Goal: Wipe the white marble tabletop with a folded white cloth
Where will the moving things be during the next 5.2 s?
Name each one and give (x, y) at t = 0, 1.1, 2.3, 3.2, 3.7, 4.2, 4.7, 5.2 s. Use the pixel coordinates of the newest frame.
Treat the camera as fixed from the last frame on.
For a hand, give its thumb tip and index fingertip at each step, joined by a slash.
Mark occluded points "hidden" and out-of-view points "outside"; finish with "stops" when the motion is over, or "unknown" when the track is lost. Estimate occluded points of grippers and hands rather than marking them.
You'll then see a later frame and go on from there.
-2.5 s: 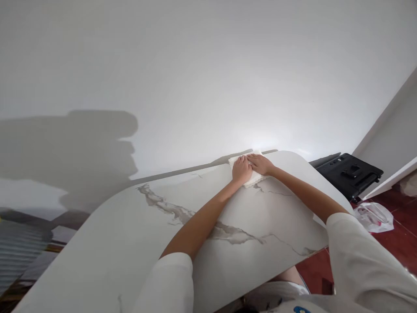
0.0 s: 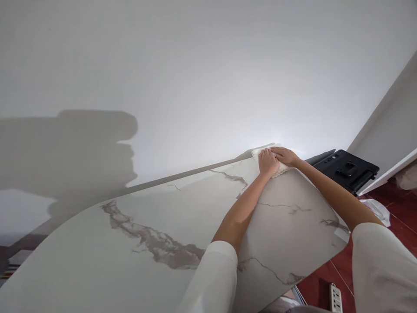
folded white cloth: (272, 161) (322, 225) outside (120, 207) (87, 261) outside (112, 284) (127, 210)
left hand: (274, 156)/(270, 149) (328, 222)/(317, 200) outside/(12, 296) (105, 201)/(121, 190) (68, 256)/(91, 231) outside (95, 277)/(116, 246) (115, 203)/(128, 193)
right hand: (274, 155)/(267, 150) (327, 219)/(315, 203) outside (105, 203)/(115, 194) (68, 262)/(83, 234) outside (104, 284)/(108, 253) (121, 206)/(122, 194)

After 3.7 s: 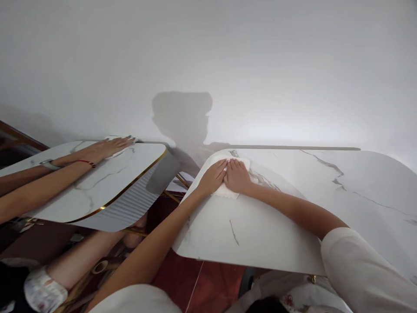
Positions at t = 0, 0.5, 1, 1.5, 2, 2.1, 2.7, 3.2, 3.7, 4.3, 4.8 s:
folded white cloth: (229, 177) (208, 221) (247, 195) (243, 157) (263, 154) (267, 155) (257, 191) (258, 240) (285, 201) (275, 155) (290, 158)
left hand: (225, 170)/(230, 162) (208, 213)/(213, 196) (243, 186)/(247, 175) (240, 150)/(244, 147) (262, 147)/(264, 147) (265, 149)/(268, 147) (254, 184)/(258, 173) (252, 232)/(257, 207) (281, 196)/(284, 182) (274, 152)/(277, 149) (290, 155)/(292, 150)
right hand: (226, 173)/(229, 161) (209, 221)/(211, 197) (246, 192)/(244, 177) (243, 153)/(241, 146) (263, 150)/(261, 143) (267, 152)/(265, 144) (257, 189)/(255, 174) (257, 240)/(252, 213) (286, 202)/(280, 185) (276, 154)/(272, 147) (293, 156)/(288, 148)

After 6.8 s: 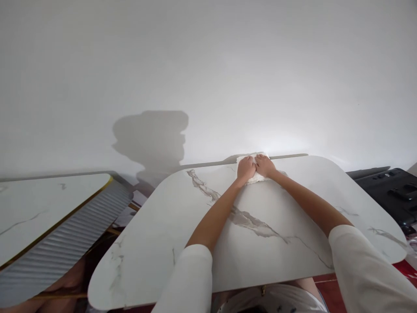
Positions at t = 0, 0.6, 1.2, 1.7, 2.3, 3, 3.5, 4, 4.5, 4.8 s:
folded white cloth: (253, 168) (271, 181) (280, 256) (294, 217) (267, 168) (284, 179) (294, 233) (321, 211) (282, 169) (285, 163)
left hand: (251, 163)/(254, 163) (269, 175)/(272, 168) (273, 245)/(275, 215) (294, 212)/(295, 194) (266, 162)/(270, 159) (284, 175)/(287, 167) (293, 229)/(293, 204) (326, 205)/(320, 189) (283, 165)/(282, 159) (288, 159)/(287, 156)
right hand: (256, 163)/(255, 160) (273, 176)/(273, 167) (282, 241)/(274, 219) (298, 211)/(291, 196) (269, 163)/(266, 157) (287, 175)/(286, 167) (299, 226)/(292, 205) (326, 205)/(317, 190) (284, 165)/(280, 158) (289, 159)/(285, 153)

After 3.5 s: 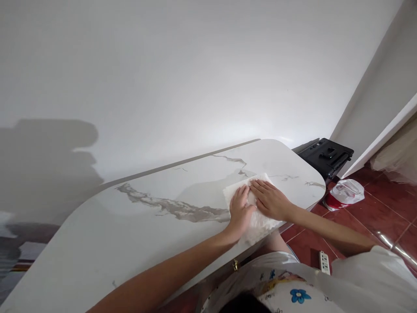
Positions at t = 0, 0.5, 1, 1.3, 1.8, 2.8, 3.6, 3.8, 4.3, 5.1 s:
folded white cloth: (253, 209) (274, 183) (238, 158) (241, 151) (254, 162) (287, 162) (244, 150) (228, 156) (143, 184) outside
left hand: (252, 206)/(250, 185) (276, 177)/(271, 166) (238, 153)/(237, 147) (242, 147)/(241, 144) (256, 157)/(254, 150) (291, 157)/(284, 151) (245, 146)/(245, 143) (224, 154)/(226, 152) (131, 179)/(141, 174) outside/(25, 283)
right hand: (255, 201)/(248, 186) (276, 177)/(268, 167) (239, 153)/(235, 147) (243, 147)/(239, 142) (257, 156)/(253, 150) (292, 156)/(286, 150) (248, 146)/(246, 141) (228, 153)/(227, 147) (133, 182)/(138, 173) outside/(4, 310)

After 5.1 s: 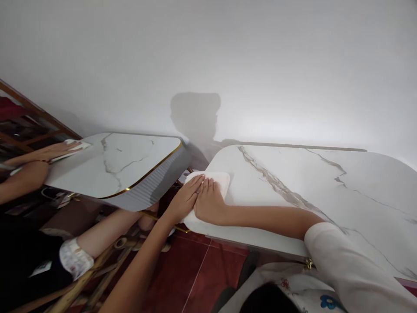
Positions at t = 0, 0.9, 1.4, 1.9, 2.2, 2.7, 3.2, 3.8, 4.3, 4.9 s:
folded white cloth: (206, 194) (233, 158) (248, 150) (247, 170) (233, 196) (259, 199) (257, 158) (271, 151) (267, 177) (271, 222)
left hand: (197, 192)/(206, 176) (231, 151)/(233, 147) (248, 144)/(251, 142) (243, 165)/(247, 157) (229, 192)/(233, 178) (258, 192)/(256, 179) (253, 153)/(255, 148) (270, 146)/(272, 144) (267, 169)/(269, 161) (265, 213)/(267, 193)
right hand: (197, 200)/(200, 184) (233, 156)/(231, 148) (249, 148)/(249, 141) (243, 171)/(245, 159) (231, 200)/(233, 183) (262, 201)/(257, 185) (256, 157)/(253, 149) (272, 150)/(269, 143) (269, 176)/(269, 164) (274, 225)/(269, 203)

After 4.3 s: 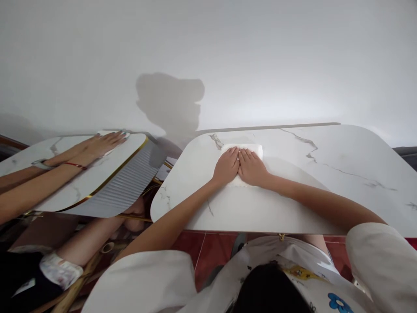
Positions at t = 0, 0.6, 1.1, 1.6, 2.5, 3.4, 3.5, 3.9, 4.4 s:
folded white cloth: (240, 164) (243, 209) (263, 167) (258, 136) (261, 165) (282, 173) (276, 162) (268, 136) (281, 143)
left hand: (239, 156)/(242, 148) (237, 202)/(239, 181) (257, 161)/(258, 149) (256, 132)/(258, 128) (258, 160)/(261, 149) (277, 166)/(279, 154) (273, 155)/(276, 145) (268, 131)/(270, 127) (280, 137)/(281, 131)
right hand: (241, 163)/(241, 150) (243, 212)/(238, 191) (263, 165)/(258, 151) (259, 131)/(255, 126) (263, 163)/(261, 151) (283, 169)/(277, 156) (279, 158)/(273, 147) (270, 134)/(267, 127) (283, 140)/(281, 131)

